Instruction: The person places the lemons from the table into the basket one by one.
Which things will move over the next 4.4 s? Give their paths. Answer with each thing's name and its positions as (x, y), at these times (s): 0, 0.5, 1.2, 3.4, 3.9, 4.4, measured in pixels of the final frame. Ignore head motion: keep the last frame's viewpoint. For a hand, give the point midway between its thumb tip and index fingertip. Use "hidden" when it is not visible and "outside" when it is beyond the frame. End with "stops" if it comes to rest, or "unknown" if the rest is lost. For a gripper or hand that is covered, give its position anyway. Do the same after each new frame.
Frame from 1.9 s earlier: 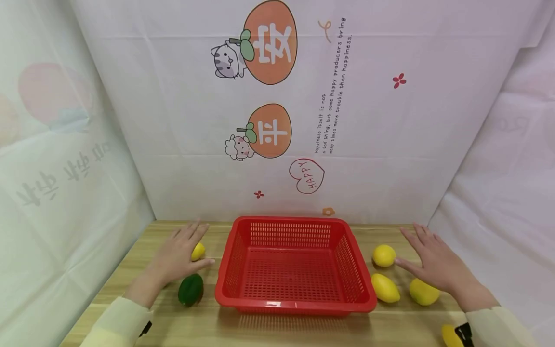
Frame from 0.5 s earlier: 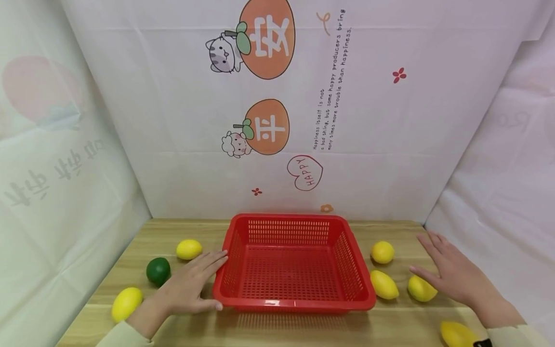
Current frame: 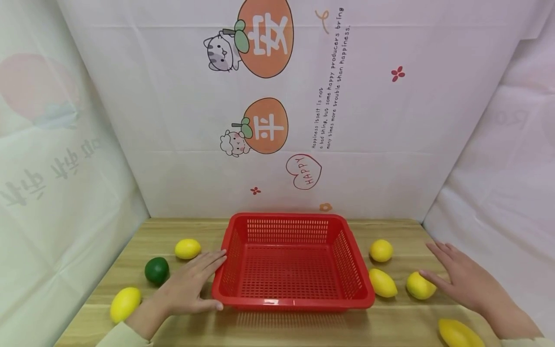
right hand: (430, 258) (443, 270) (452, 290) unknown

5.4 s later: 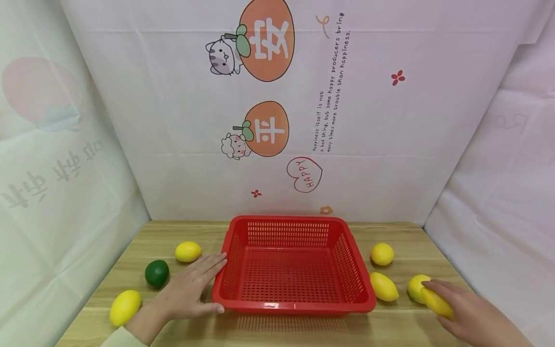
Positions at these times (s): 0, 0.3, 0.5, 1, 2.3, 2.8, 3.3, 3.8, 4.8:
yellow lemon: (440, 304) (431, 296) (426, 292) (415, 283) (395, 262) (387, 258) (379, 255) (369, 253) (348, 251)
right hand: (436, 302) (428, 296) (423, 292) (409, 281) (397, 263) (389, 258) (374, 254) (368, 251) (349, 250)

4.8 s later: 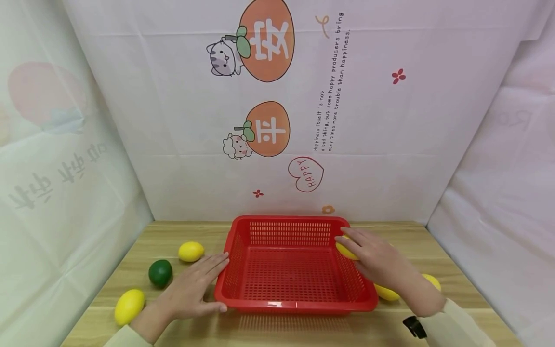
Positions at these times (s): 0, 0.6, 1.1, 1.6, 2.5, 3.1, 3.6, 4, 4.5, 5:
yellow lemon: (349, 250) (335, 251) (321, 257) (308, 262) (293, 273) (291, 276) (290, 278) (276, 273) (260, 248) (260, 248)
right hand: (350, 249) (334, 251) (321, 259) (308, 264) (294, 275) (293, 279) (292, 280) (292, 275) (293, 273) (295, 271)

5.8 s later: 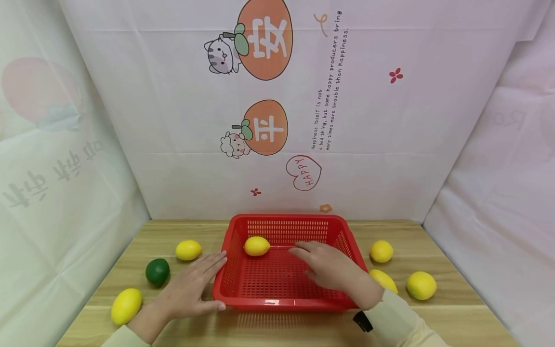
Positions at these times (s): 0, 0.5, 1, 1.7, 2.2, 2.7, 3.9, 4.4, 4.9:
right hand: (302, 264) (311, 261) (321, 256) (337, 253) (355, 248) (370, 246) (380, 264) (374, 268) (372, 272)

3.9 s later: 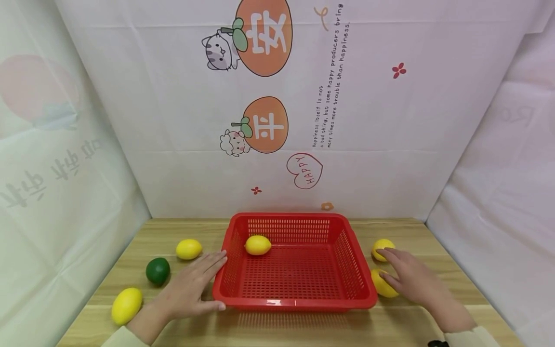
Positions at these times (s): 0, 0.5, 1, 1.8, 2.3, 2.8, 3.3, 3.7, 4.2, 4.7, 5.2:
yellow lemon: (385, 282) (385, 282) (385, 282) hidden hidden hidden hidden (379, 279) (382, 273) (387, 266) (388, 256)
right hand: (383, 264) (377, 268) (374, 272) (373, 275) (374, 279) (375, 280) (374, 280) (373, 278) (380, 272) (385, 264) (385, 255)

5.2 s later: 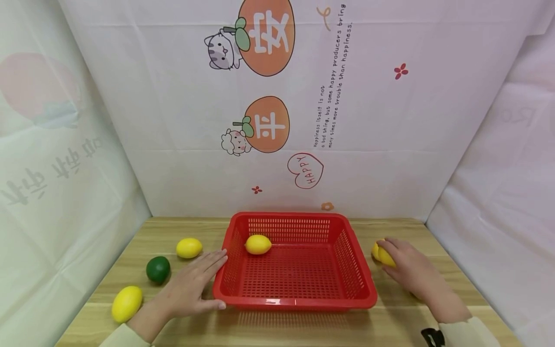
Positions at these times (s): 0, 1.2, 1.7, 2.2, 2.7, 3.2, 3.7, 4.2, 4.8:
yellow lemon: (388, 256) (357, 245) (344, 245) (335, 247) (329, 249) (324, 254) (318, 258) (315, 262) (313, 266)
right hand: (385, 255) (354, 243) (341, 246) (333, 248) (327, 252) (321, 256) (315, 262) (313, 266) (313, 270)

